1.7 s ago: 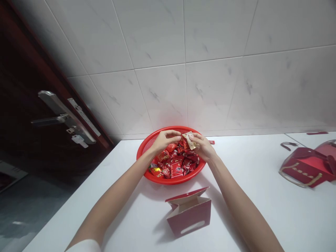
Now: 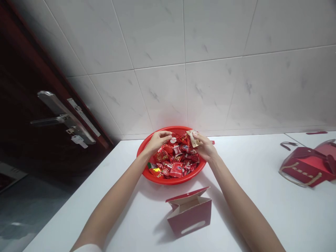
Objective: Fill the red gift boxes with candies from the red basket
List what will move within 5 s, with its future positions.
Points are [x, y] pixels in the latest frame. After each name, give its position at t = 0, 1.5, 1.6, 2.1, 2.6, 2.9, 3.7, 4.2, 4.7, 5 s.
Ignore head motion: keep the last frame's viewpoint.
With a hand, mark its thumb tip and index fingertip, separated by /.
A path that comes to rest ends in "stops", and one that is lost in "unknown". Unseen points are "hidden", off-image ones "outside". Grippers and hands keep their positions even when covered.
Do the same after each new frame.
bunch of red candies with beige packet: [193, 139] [190, 148] [191, 150] [229, 156] [203, 191] [197, 193] [195, 197] [192, 208] [193, 207] [191, 206]
left hand: [175, 137]/[172, 135] [178, 145]/[179, 143] [178, 146]/[179, 144] [186, 206]/[186, 219] [189, 219]/[193, 193] [190, 217]/[191, 199] [190, 217]/[194, 190] [189, 216]/[189, 202] [187, 218]/[193, 190] [185, 216]/[195, 188]
right hand: [192, 134]/[190, 134] [189, 150]/[188, 139] [190, 151]/[189, 140] [232, 161]/[225, 145] [200, 201]/[194, 185] [192, 203]/[189, 189] [194, 207]/[185, 197] [192, 212]/[184, 218] [200, 198]/[190, 210] [196, 200]/[187, 211]

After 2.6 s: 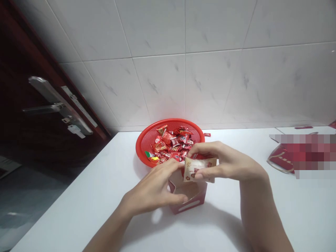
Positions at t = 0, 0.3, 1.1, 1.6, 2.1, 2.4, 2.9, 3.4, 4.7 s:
red gift box with window: [188, 194] [188, 194] [188, 197] [188, 197] [188, 197] [188, 197] [186, 191] [184, 184] [184, 194]
bunch of red candies with beige packet: [199, 170] [193, 172] [192, 177] [189, 187] [189, 187] [187, 187] hidden hidden hidden
left hand: [185, 196]/[190, 176] [186, 194]/[188, 180] [186, 194]/[191, 173] [186, 194]/[186, 183] [183, 196]/[190, 174] [182, 194]/[191, 172] [181, 185]/[187, 169] [175, 173]/[182, 164] [173, 170]/[178, 164]
right hand: [196, 178]/[191, 166] [189, 180]/[186, 170] [190, 186]/[183, 178] [188, 190]/[181, 194] [196, 180]/[186, 190] [192, 182]/[184, 190] [195, 167]/[193, 166] [194, 165]/[191, 157] [191, 166]/[189, 169]

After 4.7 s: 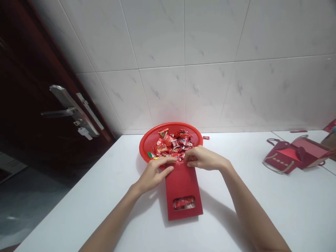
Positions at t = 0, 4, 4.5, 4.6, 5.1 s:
red gift box with window: [183, 191] outside stops

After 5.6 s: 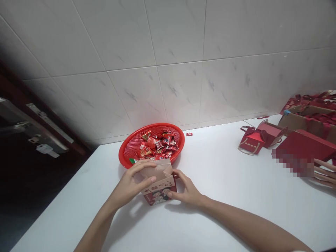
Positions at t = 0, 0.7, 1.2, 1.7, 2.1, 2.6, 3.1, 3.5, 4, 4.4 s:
gift box with cartoon couple print: [159, 185] [154, 191] stops
left hand: [156, 176]/[157, 167] [154, 156]/[158, 153] [161, 158]/[166, 152] [151, 143]/[155, 145] [166, 161]/[167, 154] [162, 162]/[166, 149] [160, 158]/[168, 147] [163, 159]/[169, 146] [170, 158]/[172, 145] [167, 163]/[168, 148]
right hand: [168, 195]/[168, 173] [165, 203]/[163, 180] [166, 207]/[165, 178] [167, 206]/[165, 178] [166, 206]/[164, 179] [166, 206]/[163, 180] [167, 207]/[164, 180] [167, 208]/[164, 181] [167, 208]/[163, 179] [176, 160]/[174, 153]

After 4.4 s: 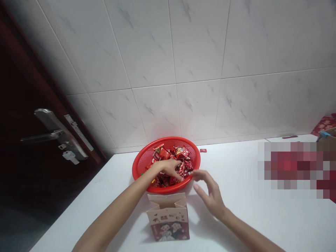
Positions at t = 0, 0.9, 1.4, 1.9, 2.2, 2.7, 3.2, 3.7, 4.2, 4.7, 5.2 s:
left hand: [181, 182]/[182, 164] [167, 189]/[171, 170] [167, 191]/[172, 169] [165, 181]/[172, 167] [162, 164]/[169, 158] [166, 155]/[164, 157] [164, 150]/[163, 156] [163, 149]/[164, 156] [169, 155]/[168, 159] [170, 165]/[170, 165] [172, 161]/[170, 165]
right hand: [195, 183]/[191, 174] [181, 188]/[175, 173] [182, 183]/[174, 173] [177, 175]/[173, 168] [175, 162]/[173, 157] [177, 148]/[177, 153] [178, 146]/[179, 152] [176, 147]/[179, 152] [176, 149]/[175, 151] [177, 151]/[181, 148] [182, 146]/[183, 146]

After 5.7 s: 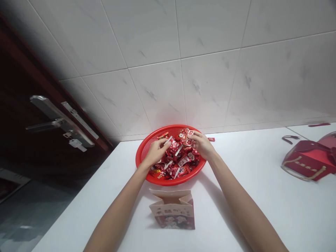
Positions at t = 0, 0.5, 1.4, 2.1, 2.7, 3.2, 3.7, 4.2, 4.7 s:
left hand: [173, 143]/[172, 148] [175, 144]/[176, 142] [176, 161]/[180, 157] [166, 138]/[167, 141] [175, 141]/[178, 141] [169, 149]/[172, 152] [173, 141]/[174, 135] [179, 148]/[179, 140] [173, 140]/[173, 133]
right hand: [186, 136]/[187, 135] [182, 140]/[182, 136] [185, 136]/[188, 135] [187, 134]/[189, 131] [181, 143]/[182, 140] [185, 137]/[187, 137] [185, 136]/[186, 136] [184, 137]/[185, 135] [186, 136]/[186, 133]

